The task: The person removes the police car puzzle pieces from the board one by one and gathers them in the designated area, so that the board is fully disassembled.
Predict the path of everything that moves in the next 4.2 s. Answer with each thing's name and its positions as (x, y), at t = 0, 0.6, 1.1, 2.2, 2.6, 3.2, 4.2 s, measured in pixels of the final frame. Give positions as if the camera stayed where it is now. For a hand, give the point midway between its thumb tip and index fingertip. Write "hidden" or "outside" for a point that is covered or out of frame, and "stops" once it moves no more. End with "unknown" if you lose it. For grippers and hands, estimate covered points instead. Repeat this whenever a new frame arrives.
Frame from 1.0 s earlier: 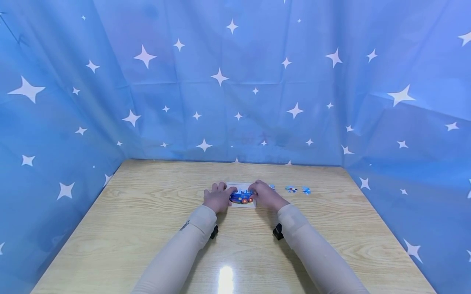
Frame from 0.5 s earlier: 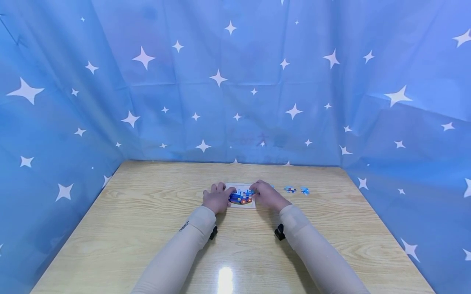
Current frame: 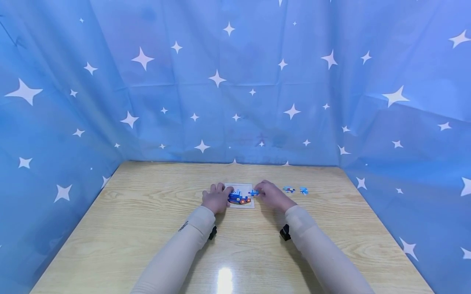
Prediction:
light blue puzzle edge piece: (253, 193) (261, 193) (268, 194) (285, 196) (293, 197) (301, 200) (307, 201)
right hand: (262, 194) (270, 194) (277, 194) (293, 197) (300, 198) (309, 201) (315, 202)

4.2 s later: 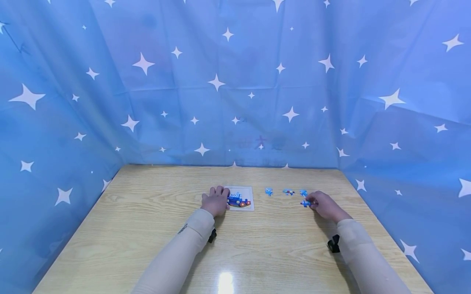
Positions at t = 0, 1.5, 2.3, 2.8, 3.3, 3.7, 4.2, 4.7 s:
right hand: (315, 204) (268, 195) (247, 196) stops

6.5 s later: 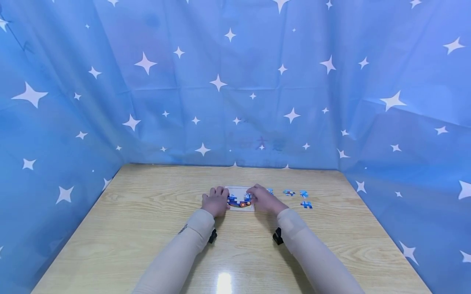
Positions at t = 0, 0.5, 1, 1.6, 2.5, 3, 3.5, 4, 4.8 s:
blue and white puzzle piece: (248, 197) (254, 199) (261, 199) (269, 200) (284, 201) (291, 203) stops
right hand: (254, 197) (260, 198) (267, 199) (276, 198) (291, 201) (297, 202) (297, 202) (284, 196) (245, 197)

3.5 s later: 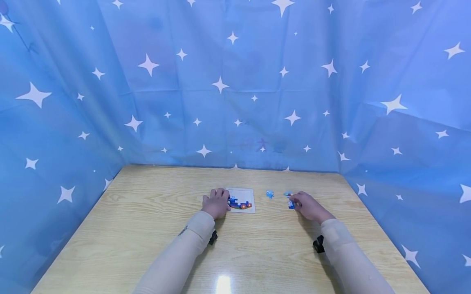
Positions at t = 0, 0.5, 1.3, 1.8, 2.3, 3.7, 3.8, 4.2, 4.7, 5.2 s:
blue car-rear puzzle piece: (233, 200) (233, 200) (233, 200) (232, 199) (232, 199) (234, 199) (235, 199) (242, 199) (248, 200) (256, 202)
right hand: (298, 204) (285, 198) (246, 198) (242, 199) (240, 199) (241, 199) (242, 200) (248, 200) (255, 202) (264, 204)

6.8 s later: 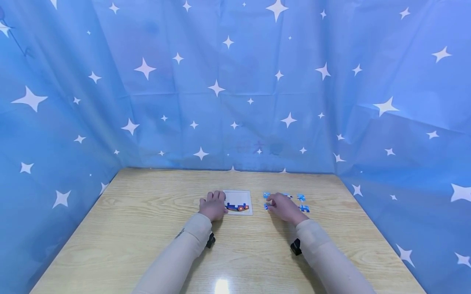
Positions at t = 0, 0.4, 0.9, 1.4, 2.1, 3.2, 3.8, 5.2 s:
right hand: (272, 206) (255, 208) (252, 210) stops

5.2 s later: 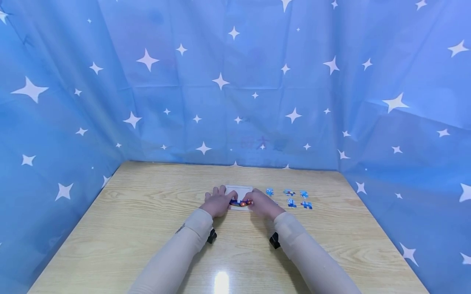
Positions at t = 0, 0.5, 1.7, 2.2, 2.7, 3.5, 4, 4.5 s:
red headlight puzzle piece: (248, 203) (248, 203) (248, 202) (250, 201) (260, 203) (278, 205) (290, 206) (303, 208)
right hand: (252, 206) (252, 206) (252, 205) (255, 204) (264, 205) (281, 206) (294, 207) (307, 209)

